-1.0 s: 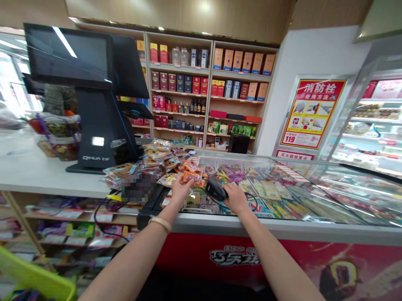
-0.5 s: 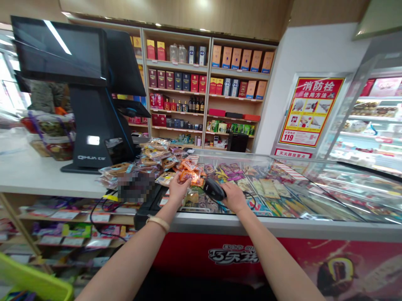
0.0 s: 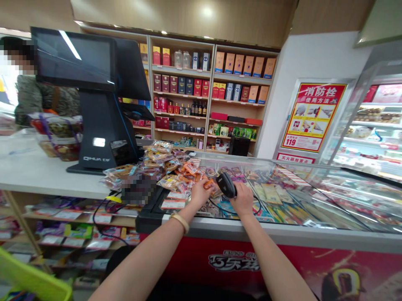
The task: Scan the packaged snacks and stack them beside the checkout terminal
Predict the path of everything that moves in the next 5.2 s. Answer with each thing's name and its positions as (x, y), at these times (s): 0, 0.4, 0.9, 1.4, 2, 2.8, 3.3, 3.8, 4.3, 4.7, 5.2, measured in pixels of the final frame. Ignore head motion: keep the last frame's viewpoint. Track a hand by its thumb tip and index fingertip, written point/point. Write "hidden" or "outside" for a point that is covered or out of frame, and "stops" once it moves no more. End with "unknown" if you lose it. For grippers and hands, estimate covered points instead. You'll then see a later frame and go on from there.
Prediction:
black handheld barcode scanner: (226, 186) (226, 186) (224, 186) (221, 189) (215, 197) (236, 189) (235, 190) (227, 192) (225, 195) stops
orange snack packet: hidden hidden (183, 184) (183, 185) (188, 187) (215, 192) (220, 191) hidden hidden hidden hidden
orange snack packet: hidden hidden hidden hidden hidden hidden (198, 178) (197, 184) (186, 178) (183, 178) (190, 180)
left hand: (211, 188)/(211, 185) (219, 193)/(222, 192) (179, 191)/(185, 187) (181, 194)/(184, 190) (186, 191)/(190, 188) (213, 194)/(217, 190) (203, 188)/(208, 182) (192, 190)/(197, 185) (191, 177)/(191, 176) (190, 177)/(187, 177) (197, 182)/(194, 182)
right hand: (232, 192)/(230, 185) (232, 192)/(230, 185) (230, 193)/(228, 187) (229, 196)/(225, 189) (223, 202)/(219, 195) (242, 195)/(238, 188) (242, 195)/(238, 188) (236, 197)/(230, 190) (234, 200)/(228, 192) stops

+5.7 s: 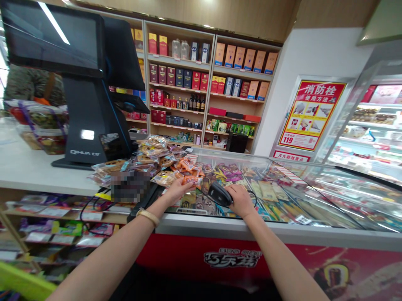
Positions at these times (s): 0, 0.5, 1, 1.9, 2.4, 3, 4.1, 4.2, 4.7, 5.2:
black handheld barcode scanner: (220, 194) (222, 191) (232, 184) (230, 184) (229, 185) (224, 190) (238, 184) (237, 184) (234, 186) (233, 188)
orange snack packet: (190, 180) (190, 180) (220, 184) (217, 187) (217, 187) hidden hidden hidden hidden hidden
orange snack packet: hidden hidden hidden (186, 177) (185, 177) (197, 177) (214, 183) (219, 185) (222, 191) hidden
left hand: (196, 182)/(195, 181) (197, 183)/(194, 181) (218, 188)/(220, 189) (178, 183)/(187, 180) (184, 181)/(188, 177) (198, 180)/(194, 176) (213, 188)/(213, 183) (216, 189)/(217, 184) (190, 172)/(193, 163) (184, 167)/(188, 166)
right hand: (228, 198)/(222, 191) (231, 197)/(225, 189) (238, 191)/(235, 183) (237, 191)/(234, 184) (237, 192)/(232, 184) (233, 196)/(227, 187) (246, 191)/(241, 184) (245, 192)/(241, 184) (242, 192)/(238, 185) (241, 193)/(236, 185)

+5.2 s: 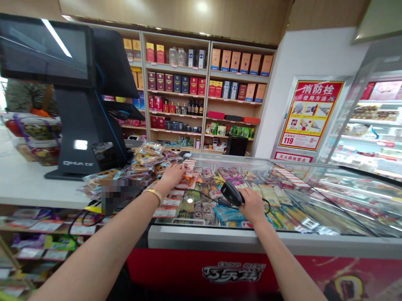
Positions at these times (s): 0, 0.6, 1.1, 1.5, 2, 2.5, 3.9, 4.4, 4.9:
black handheld barcode scanner: (232, 195) (231, 195) (227, 199) (227, 199) (231, 195) (238, 189) (232, 195) (227, 197) (231, 193)
orange snack packet: (185, 171) (197, 180) (202, 185) (203, 186) (206, 186) (226, 193) (222, 199) stops
orange snack packet: hidden hidden hidden hidden hidden (182, 181) (182, 176) (202, 182) (204, 183)
left hand: (182, 174)/(186, 172) (199, 179)/(200, 179) (198, 189)/(201, 184) (199, 190)/(202, 185) (204, 190)/(207, 186) (225, 194)/(226, 190) (178, 172)/(176, 174) (202, 181)/(197, 183) (202, 182)/(199, 184)

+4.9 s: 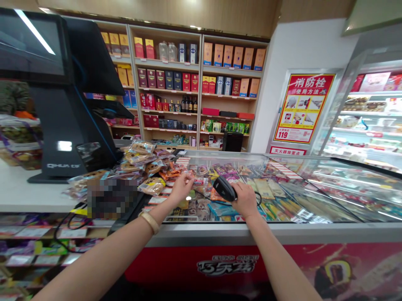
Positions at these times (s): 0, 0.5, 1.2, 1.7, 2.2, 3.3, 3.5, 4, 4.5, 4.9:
black handheld barcode scanner: (225, 189) (235, 182) (234, 183) (232, 184) (224, 192) (224, 191) (231, 185) (239, 182) (235, 183) (234, 184)
orange snack packet: (197, 180) (221, 189) (220, 193) (220, 193) hidden hidden hidden hidden hidden hidden
orange snack packet: hidden (178, 178) (183, 177) (181, 177) (193, 189) (198, 181) (207, 185) (224, 187) (223, 191) (223, 191)
left hand: (195, 179)/(192, 182) (213, 190)/(215, 189) (182, 174)/(185, 171) (178, 168)/(178, 170) (195, 176)/(195, 183) (202, 183)/(203, 181) (207, 186)/(210, 183) (223, 195)/(221, 183) (189, 182)/(190, 178) (186, 185)/(189, 181)
right hand: (234, 195)/(229, 187) (240, 189)/(239, 182) (239, 190)/(238, 183) (238, 191)/(236, 183) (233, 196)/(228, 187) (233, 195)/(228, 188) (237, 191)/(235, 184) (241, 188)/(242, 182) (240, 189)/(239, 182) (240, 191)/(238, 184)

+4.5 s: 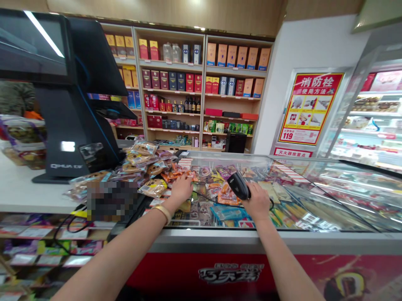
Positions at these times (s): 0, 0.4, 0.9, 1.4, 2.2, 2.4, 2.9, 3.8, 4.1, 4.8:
black handheld barcode scanner: (239, 186) (238, 187) (227, 196) (225, 198) (241, 186) (240, 186) (237, 188) (230, 195) (227, 198) (235, 191)
orange snack packet: (187, 176) (189, 177) (192, 179) (200, 184) (221, 187) (222, 188) (214, 192) stops
orange snack packet: hidden hidden hidden hidden hidden (193, 177) (193, 175) (192, 180) (194, 183) (201, 185)
left hand: (192, 184)/(193, 179) (188, 187)/(191, 183) (194, 182)/(194, 181) (201, 187)/(202, 185) (213, 190)/(217, 190) (218, 193)/(217, 191) (199, 180)/(199, 177) (193, 185)/(195, 180) (194, 187)/(198, 181) (203, 188)/(204, 183)
right hand: (244, 192)/(243, 185) (244, 194)/(242, 187) (237, 200)/(232, 192) (235, 202)/(229, 195) (247, 194)/(245, 185) (246, 193)/(245, 186) (245, 194)/(242, 187) (238, 200)/(232, 191) (236, 202)/(230, 193) (241, 196)/(238, 189)

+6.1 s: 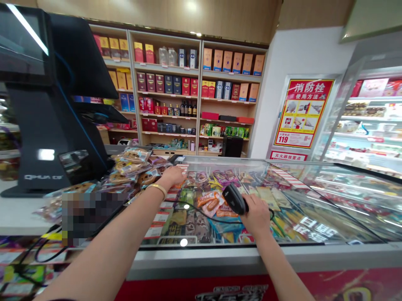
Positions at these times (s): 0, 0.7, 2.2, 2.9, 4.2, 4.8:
black handheld barcode scanner: (235, 199) (232, 202) (227, 208) (239, 197) (238, 200) (234, 202)
orange snack packet: hidden (180, 185) (194, 190) (214, 192) (210, 202) (210, 202)
orange snack packet: hidden hidden (164, 193) (164, 193) (172, 194) (174, 186)
left hand: (186, 176)/(183, 175) (185, 185)/(182, 181) (196, 192)/(194, 190) (213, 192)/(211, 191) (176, 192)/(171, 188) (175, 186)/(179, 180)
right hand: (244, 206)/(239, 197) (241, 206)/(237, 198) (236, 211)/(231, 204) (246, 204)/(244, 196) (244, 205)/(241, 198) (242, 207)/(238, 199)

